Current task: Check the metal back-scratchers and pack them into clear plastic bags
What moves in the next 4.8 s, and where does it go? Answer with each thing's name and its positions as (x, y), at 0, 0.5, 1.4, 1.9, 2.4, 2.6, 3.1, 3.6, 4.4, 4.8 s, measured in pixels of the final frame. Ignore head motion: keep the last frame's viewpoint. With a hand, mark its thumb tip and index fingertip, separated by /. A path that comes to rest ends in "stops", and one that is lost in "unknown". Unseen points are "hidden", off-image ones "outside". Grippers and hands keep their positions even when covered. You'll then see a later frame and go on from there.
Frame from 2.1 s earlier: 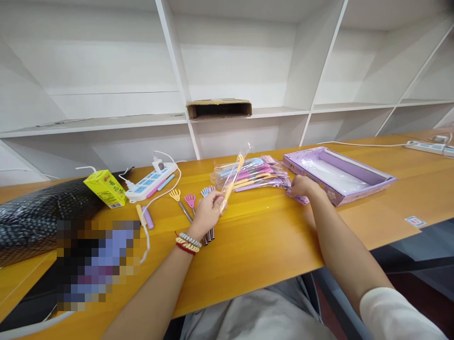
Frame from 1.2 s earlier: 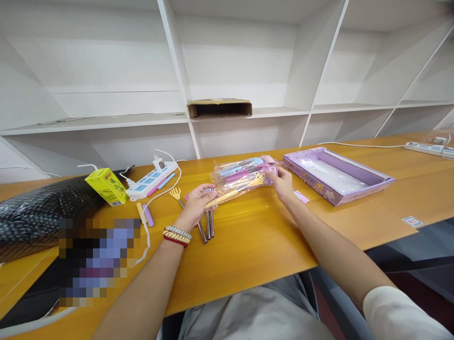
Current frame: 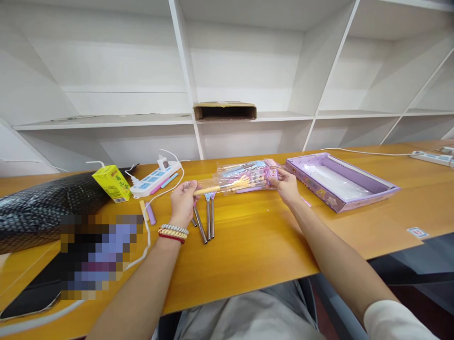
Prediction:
pink paper label card: (272, 175) (270, 177) (273, 176) (273, 176) (271, 179) (270, 180) (267, 179) (265, 180) (262, 182) (261, 183)
right hand: (268, 177)/(269, 170) (267, 179)/(272, 177) (270, 178)/(269, 170) (269, 179)/(268, 174) (269, 179)/(267, 177) (268, 182)/(270, 178) (265, 183)/(271, 180) unknown

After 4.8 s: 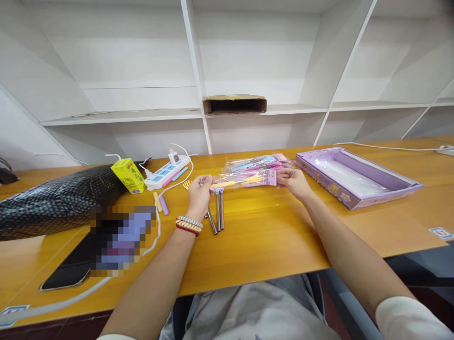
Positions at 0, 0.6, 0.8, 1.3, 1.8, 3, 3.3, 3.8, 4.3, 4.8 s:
yellow back-scratcher in clear bag: (242, 181) (242, 182) (242, 181) (246, 184) (246, 185) (254, 159) (257, 159) (247, 162) stops
pink paper label card: (270, 177) (269, 177) (269, 177) (276, 177) (273, 182) (275, 154) stops
left hand: (213, 175)/(211, 178) (214, 177)/(212, 179) (214, 177)/(211, 179) (222, 180)/(221, 182) (217, 180)/(211, 180) (236, 160)/(235, 163) (243, 162)/(239, 168) (201, 176)/(202, 174) (197, 193)/(191, 200) (184, 190)/(176, 193)
right hand: (275, 181)/(275, 176) (274, 179)/(274, 174) (272, 178)/(274, 176) (275, 177)/(278, 177) (272, 180)/(273, 177) (274, 153)/(276, 155) (280, 151)/(282, 151) (281, 173)/(280, 173) (273, 185)/(272, 186) (271, 187)/(269, 189)

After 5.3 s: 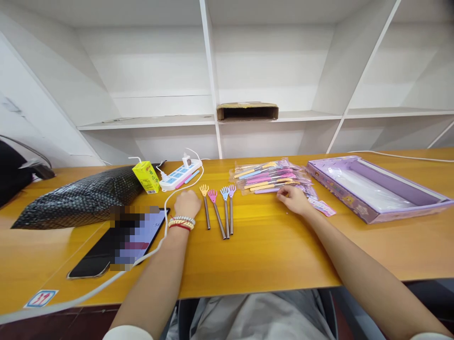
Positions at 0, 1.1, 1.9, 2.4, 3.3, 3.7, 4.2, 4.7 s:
metal back-scratcher with yellow claw: (206, 207) (207, 206) (207, 194) (226, 198) (225, 200) (227, 199) (228, 203) (234, 207)
left hand: (195, 200)/(193, 198) (209, 200)/(204, 201) (210, 188)/(211, 194) (231, 192)/(226, 200) (231, 193)/(227, 197) (232, 192)/(228, 198) (233, 192)/(226, 202) (241, 197)/(228, 206)
right hand: (280, 196)/(279, 197) (280, 195)/(279, 196) (280, 195)/(279, 196) (273, 201)/(272, 202) (277, 201)/(277, 201) (278, 199)/(278, 199) (314, 204)/(318, 198) (310, 200)/(313, 195)

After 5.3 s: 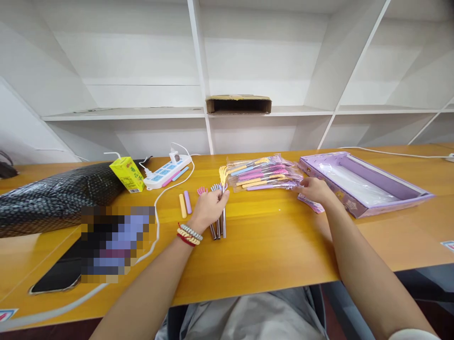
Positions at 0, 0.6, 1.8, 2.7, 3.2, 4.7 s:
metal back-scratcher with yellow claw: (223, 199) (223, 197) (234, 198) (268, 192) (280, 179) (260, 187)
yellow handle grip: (182, 205) (182, 205) (182, 205) (182, 205) hidden (222, 192)
left hand: (228, 192)/(219, 206) (229, 189)/(221, 203) (240, 201)/(238, 204) (218, 190)/(215, 193) (184, 199)/(178, 201) (227, 194)/(228, 187)
right hand: (294, 187)/(299, 187) (300, 198)/(301, 193) (292, 193)/(295, 189) (280, 177)/(279, 184) (289, 172)/(287, 175) (277, 183)/(275, 186)

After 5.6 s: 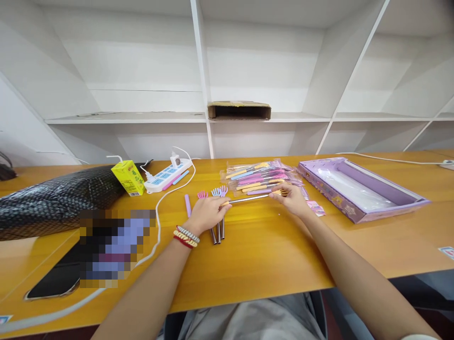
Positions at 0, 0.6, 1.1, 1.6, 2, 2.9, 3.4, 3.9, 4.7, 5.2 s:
metal back-scratcher with yellow claw: (257, 196) (256, 198) (263, 196) (272, 191) (279, 196) (277, 198) (268, 201) (250, 196) (246, 201) (227, 179)
yellow handle grip: (225, 204) (226, 204) (237, 206) (251, 206) (257, 211) (258, 211) (253, 211) (235, 202) (231, 202) (227, 192)
left hand: (229, 205)/(231, 203) (228, 206)/(228, 204) (240, 207)/(240, 208) (253, 210)/(254, 212) (260, 213)/(257, 223) (261, 214)/(256, 226) (254, 214)/(251, 216) (237, 203)/(236, 202) (230, 203)/(231, 201) (230, 195)/(227, 192)
right hand: (271, 196)/(271, 193) (270, 196)/(269, 194) (271, 191)/(274, 181) (293, 161)/(293, 181) (289, 172)/(290, 190) (298, 175)/(290, 191) (286, 181)/(278, 194) (264, 196)/(264, 195) (294, 205)/(299, 205) (290, 195)/(294, 197)

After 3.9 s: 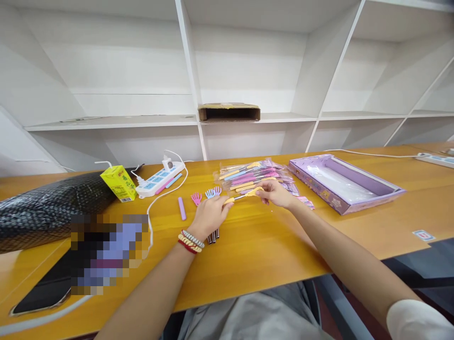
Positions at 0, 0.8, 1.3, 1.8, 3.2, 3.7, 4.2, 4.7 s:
metal back-scratcher with yellow claw: (243, 195) (239, 201) (219, 180) (222, 186) (234, 190) (232, 189) (216, 182) (212, 182)
yellow handle grip: (228, 201) (224, 202) (219, 193) (226, 205) (230, 203) (228, 202) (219, 196) (214, 210)
empty clear plastic bag: hidden hidden hidden hidden (332, 181) (333, 182) (300, 192) (250, 208)
left hand: (231, 203)/(230, 202) (224, 203)/(225, 202) (223, 196)/(221, 193) (228, 200)/(224, 193) (233, 206)/(233, 196) (232, 205)/(232, 196) (224, 197)/(219, 184) (215, 189)/(221, 193)
right hand: (256, 194)/(256, 194) (286, 202)/(291, 201) (282, 192)/(286, 194) (274, 193)/(275, 196) (336, 185)/(344, 185) (335, 189)/(344, 187) unknown

